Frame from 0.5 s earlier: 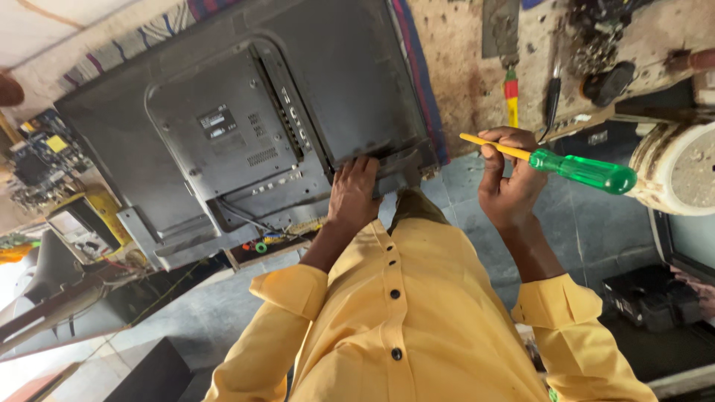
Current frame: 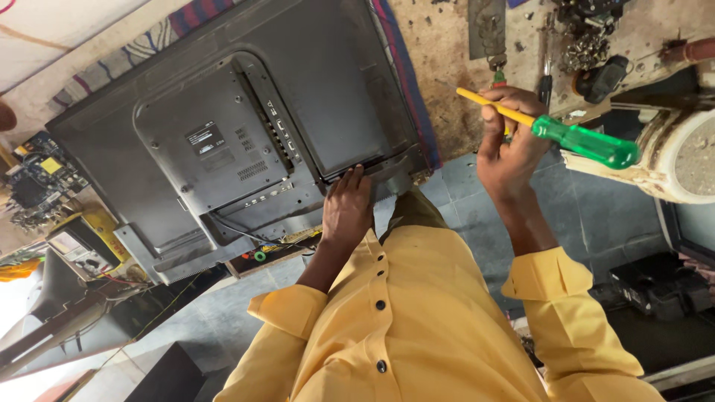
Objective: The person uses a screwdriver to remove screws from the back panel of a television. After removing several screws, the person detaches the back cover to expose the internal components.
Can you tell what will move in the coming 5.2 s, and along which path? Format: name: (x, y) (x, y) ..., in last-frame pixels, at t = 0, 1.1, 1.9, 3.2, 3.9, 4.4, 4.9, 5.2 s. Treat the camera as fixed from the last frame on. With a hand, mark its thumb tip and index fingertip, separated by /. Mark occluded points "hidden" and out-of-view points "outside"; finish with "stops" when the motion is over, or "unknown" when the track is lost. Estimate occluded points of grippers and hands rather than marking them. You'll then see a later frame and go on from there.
green-handled screwdriver with yellow shaft: (534, 123) (558, 123) (451, 113) (411, 145) stops
dark grey TV back cover: (219, 160) (219, 160) (219, 160) (234, 161) (294, 222) (324, 238) (332, 292) (331, 298)
left hand: (366, 204)/(366, 177) (427, 60)/(421, 63) (287, 182)/(278, 173) (184, 275)/(177, 256) (212, 291)/(196, 277) (214, 286)/(200, 274) (200, 286)/(155, 302) (216, 277)/(205, 274)
right hand: (489, 110)/(505, 103) (500, 120)/(517, 115) (447, 131)/(456, 115) (388, 190)/(375, 173) (388, 236)/(389, 216) (395, 228)/(400, 209) (392, 223)/(402, 208) (384, 236)/(398, 220)

